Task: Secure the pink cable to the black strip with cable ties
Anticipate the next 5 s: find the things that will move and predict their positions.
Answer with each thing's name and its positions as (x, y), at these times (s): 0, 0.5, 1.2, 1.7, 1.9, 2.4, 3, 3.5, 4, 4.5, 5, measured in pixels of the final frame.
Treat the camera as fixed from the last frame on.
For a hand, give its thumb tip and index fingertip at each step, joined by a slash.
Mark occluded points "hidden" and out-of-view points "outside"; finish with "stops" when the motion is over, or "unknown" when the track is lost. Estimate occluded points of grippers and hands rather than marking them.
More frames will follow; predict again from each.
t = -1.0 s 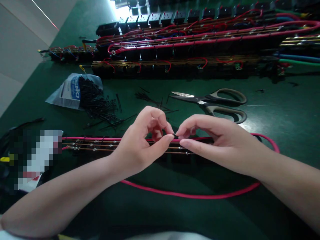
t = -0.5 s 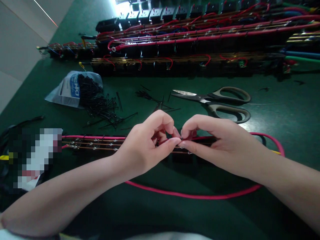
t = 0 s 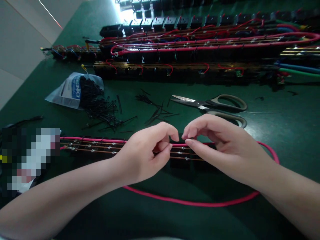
black strip with copper rails: (167, 152) (166, 151) (162, 151) (160, 149) stops
long pink cable: (210, 205) (214, 208) (207, 208) (202, 203) (205, 210) (198, 202) (195, 201) (195, 201) (197, 203) (196, 200) (197, 199)
thin black cable tie: (182, 141) (186, 141) (188, 129) (189, 134) (187, 136) (180, 136) (178, 147) (179, 148) (181, 153) (179, 150) (181, 143)
left hand: (167, 143)/(177, 143) (182, 154)/(180, 154) (172, 152)/(175, 143) (176, 152)/(177, 141) (176, 152)/(177, 141) (175, 153)/(176, 138) (174, 156)/(171, 142) (176, 157)/(175, 141) (174, 153)/(176, 140) (174, 153)/(177, 138) (174, 152)/(184, 134)
right hand: (187, 140)/(188, 140) (190, 139)/(190, 142) (194, 127)/(196, 126) (190, 130)/(194, 133) (194, 135)/(197, 140) (190, 140)/(187, 144) (192, 142)/(192, 146) (198, 140)/(201, 147) (185, 155)/(186, 166) (182, 151)/(183, 163) (187, 144)/(185, 155)

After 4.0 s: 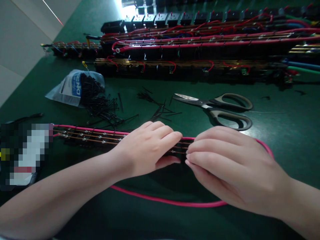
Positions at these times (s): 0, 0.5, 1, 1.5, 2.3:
thin black cable tie: (184, 153) (182, 150) (184, 142) (185, 139) (186, 139)
left hand: (176, 153)/(179, 140) (176, 153)/(179, 137) (176, 152)/(187, 134) (178, 154)/(183, 136) (178, 154)/(184, 137)
right hand: (189, 156)/(190, 166) (185, 151)/(186, 164) (191, 144)/(188, 155) (188, 140)/(188, 145) (190, 139)/(189, 145)

